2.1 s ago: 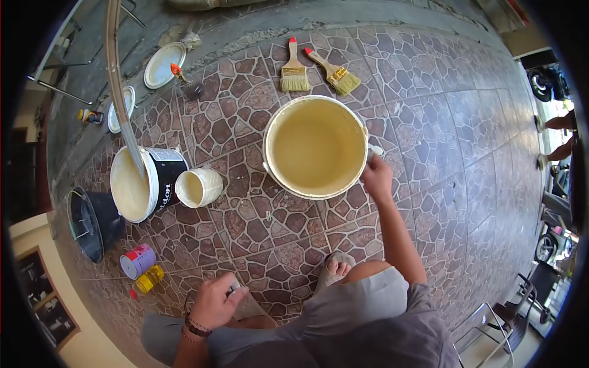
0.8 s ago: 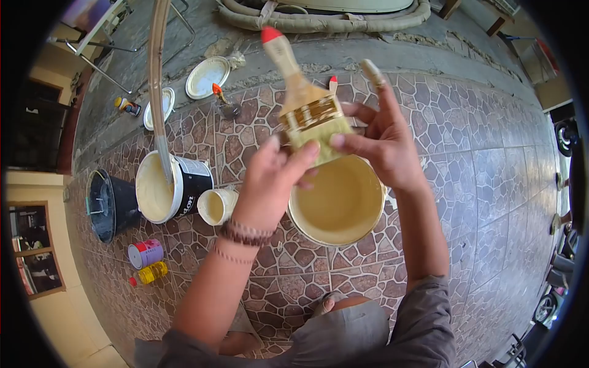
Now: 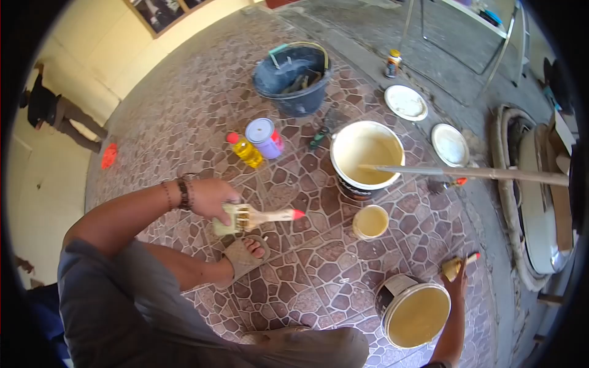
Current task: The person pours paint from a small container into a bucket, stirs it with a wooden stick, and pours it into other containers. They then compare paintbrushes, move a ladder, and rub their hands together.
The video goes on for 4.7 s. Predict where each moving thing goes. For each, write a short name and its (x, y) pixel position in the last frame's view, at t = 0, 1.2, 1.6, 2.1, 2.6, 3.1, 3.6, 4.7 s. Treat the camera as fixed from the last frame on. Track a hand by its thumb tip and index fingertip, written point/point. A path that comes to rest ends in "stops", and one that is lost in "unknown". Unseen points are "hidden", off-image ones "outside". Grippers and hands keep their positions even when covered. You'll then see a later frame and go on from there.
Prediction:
wooden paintbrush with red tip and paint-spotted ferrule: (250, 218) (289, 239) (278, 246) (324, 194) (314, 95) (309, 15) (321, 48) (270, 93)
wooden paintbrush with red tip and gold ferrule: (456, 266) outside (359, 365) (389, 294) (400, 237) (377, 107) (370, 142) (386, 187)
left hand: (227, 225)/(227, 211) (281, 228)/(285, 224) (272, 233)/(274, 230) (282, 185)/(294, 185) (296, 154)/(341, 146) (312, 120)/(358, 45) (312, 168)/(356, 83) (215, 149)/(263, 108)
right hand: (444, 276)/(467, 254) outside outside (415, 358)/(461, 336) (403, 341)/(500, 337) (364, 260)/(452, 257) (316, 271)/(339, 232) (324, 241)/(409, 175)

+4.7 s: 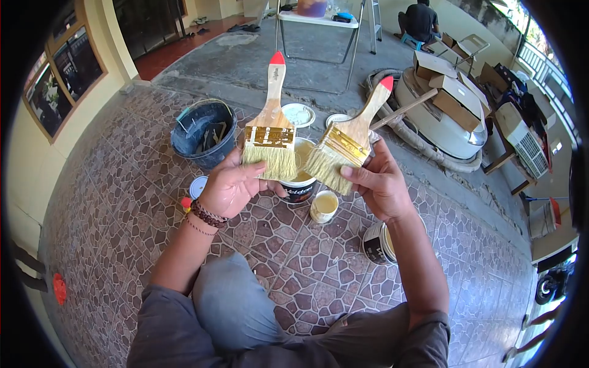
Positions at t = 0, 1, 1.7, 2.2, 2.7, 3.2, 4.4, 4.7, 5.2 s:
wooden paintbrush with red tip and paint-spotted ferrule: (271, 124) (219, 160) (161, 319) (212, 248) (159, 171) (196, 167) (203, 188) stops
wooden paintbrush with red tip and gold ferrule: (348, 141) (291, 152) (279, 167) (311, 158) (326, 161) (322, 163) (410, 183) (413, 163) (395, 175)
left hand: (259, 163)/(273, 132) (219, 189)/(218, 174) (167, 327)/(169, 326) (205, 264)/(205, 260) (165, 189)/(169, 182) (209, 177)/(209, 174) (274, 206)/(268, 210) (343, 173)/(335, 176) (344, 171)/(339, 178)
right hand: (345, 168)/(353, 131) (292, 172)/(296, 144) (283, 186)/(282, 167) (314, 176)/(317, 158) (330, 180)/(332, 166) (327, 183)/(329, 168) (399, 195)/(408, 177) (411, 158)/(409, 154) (400, 166)/(393, 163)

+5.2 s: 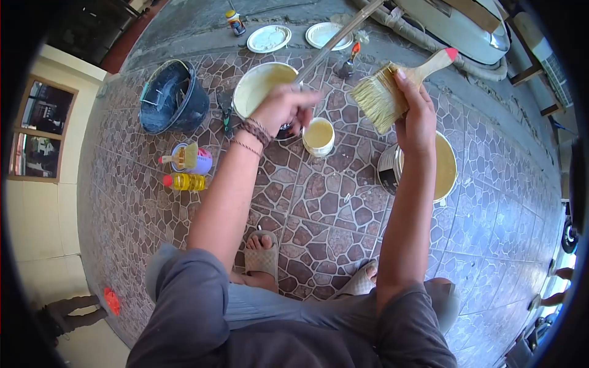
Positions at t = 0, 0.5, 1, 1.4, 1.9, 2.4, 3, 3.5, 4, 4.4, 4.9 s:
wooden paintbrush with red tip and gold ferrule: (398, 88) (360, 122) (332, 128) (324, 127) (322, 129) (317, 130) (324, 128) (349, 144) outside hidden hidden
small paint-covered plastic container: (318, 136) (318, 136) (318, 136) (318, 136) (317, 138) (316, 142) (324, 139) (340, 150) (311, 331) hidden hidden
left hand: (316, 95)/(314, 105) (302, 161)/(294, 139) (301, 161)/(295, 140) (300, 161)/(295, 141) (318, 158)/(302, 130) (321, 152)/(310, 128) (334, 156)/(316, 129) (325, 154)/(330, 131) (293, 301)/(283, 268) unknown
right hand: (401, 74)/(391, 70) (363, 106)/(356, 108) (330, 113)/(328, 118) (315, 119)/(324, 120) (315, 119)/(319, 120) (309, 122)/(318, 119) (325, 119)/(322, 118) (355, 129)/(345, 129) unknown

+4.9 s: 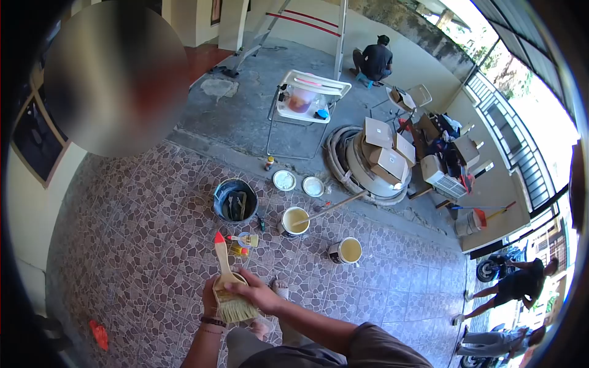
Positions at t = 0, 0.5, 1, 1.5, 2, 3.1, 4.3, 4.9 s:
wooden paintbrush with red tip and gold ferrule: (230, 286) (191, 257) (157, 153) (157, 87) (219, 36) (317, 36) (327, 112) (327, 110)
small paint-covered plastic container: (230, 290) (196, 267) (163, 174) (157, 102) (216, 49) (312, 43) (324, 116) (328, 109)
left hand: (214, 277)/(233, 276) (178, 258)/(198, 250) (157, 181)/(172, 177) (156, 109)/(165, 111) (212, 59)/(217, 61) (312, 51)/(310, 52) (325, 122)/(319, 123) (318, 103)/(316, 103)
right hand: (231, 285)/(230, 273) (191, 254)/(195, 252) (158, 159)/(164, 165) (158, 91)/(160, 100) (218, 40)/(220, 46) (316, 39)/(317, 45) (326, 115)/(327, 119) (330, 109)/(328, 114)

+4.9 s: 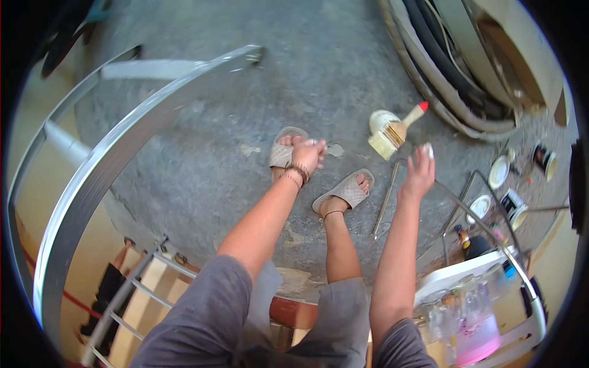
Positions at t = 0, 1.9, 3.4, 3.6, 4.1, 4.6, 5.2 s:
left hand: (325, 142)/(324, 149) outside outside outside outside outside outside
right hand: (424, 150)/(424, 144) outside outside outside outside outside outside

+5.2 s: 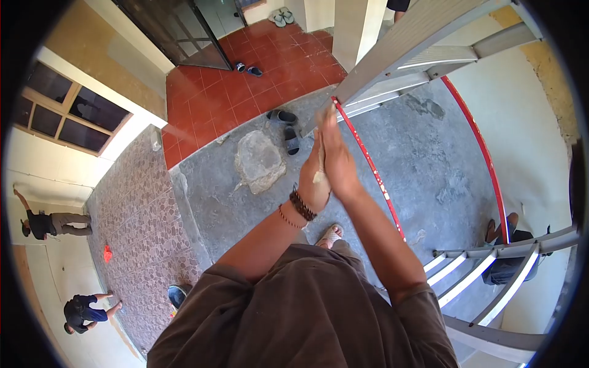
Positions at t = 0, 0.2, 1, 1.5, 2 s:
left hand: (314, 137)/(331, 123) (314, 133)/(284, 100) (177, 147)/(234, 102) (223, 139)/(229, 171) (176, 128)/(211, 113)
right hand: (322, 122)/(337, 106) (289, 158)/(312, 128) (260, 231)/(253, 166) (263, 230)/(255, 183) (316, 196)/(298, 168)

